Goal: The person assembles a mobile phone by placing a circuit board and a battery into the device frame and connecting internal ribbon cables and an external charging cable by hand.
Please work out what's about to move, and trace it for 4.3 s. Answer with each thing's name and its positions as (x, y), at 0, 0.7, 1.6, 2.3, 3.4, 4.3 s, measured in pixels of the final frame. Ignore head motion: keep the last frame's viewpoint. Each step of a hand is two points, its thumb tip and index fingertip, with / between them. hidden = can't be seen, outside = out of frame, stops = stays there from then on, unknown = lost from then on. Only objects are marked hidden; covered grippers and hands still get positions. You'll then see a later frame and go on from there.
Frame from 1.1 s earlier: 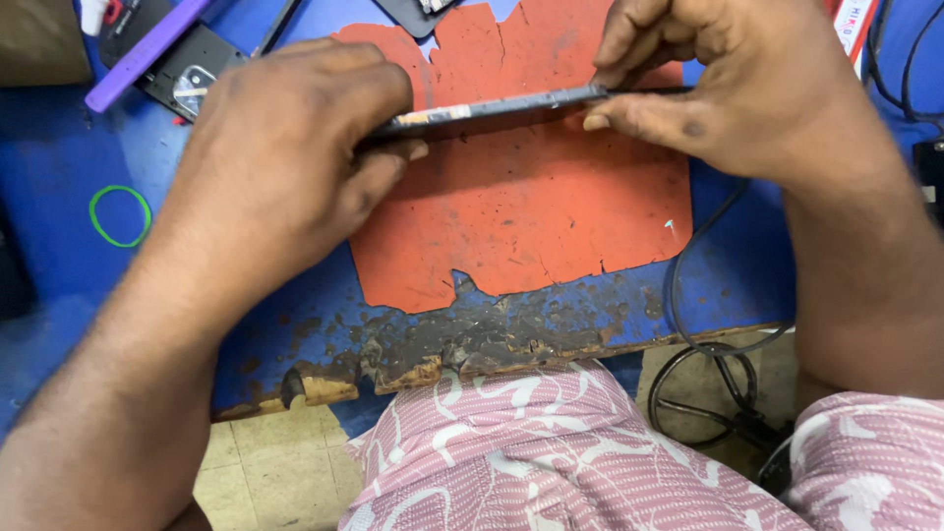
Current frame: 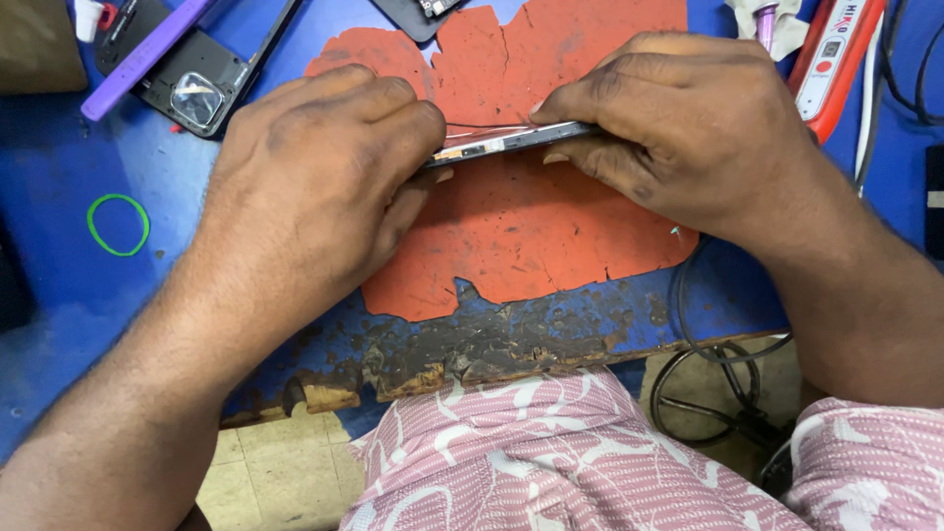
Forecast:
open black phone frame with battery: (499, 145) (496, 141) (493, 140) (494, 122) (508, 129) (493, 208)
left hand: (428, 188)/(415, 156) (428, 181)/(410, 152) (424, 179)/(403, 155) (410, 166)/(402, 113) (433, 160)/(392, 121) (415, 220)/(445, 181)
right hand: (565, 157)/(554, 106) (556, 157)/(555, 109) (554, 156)/(556, 108) (580, 129)/(591, 66) (584, 132)/(612, 94) (573, 239)/(591, 207)

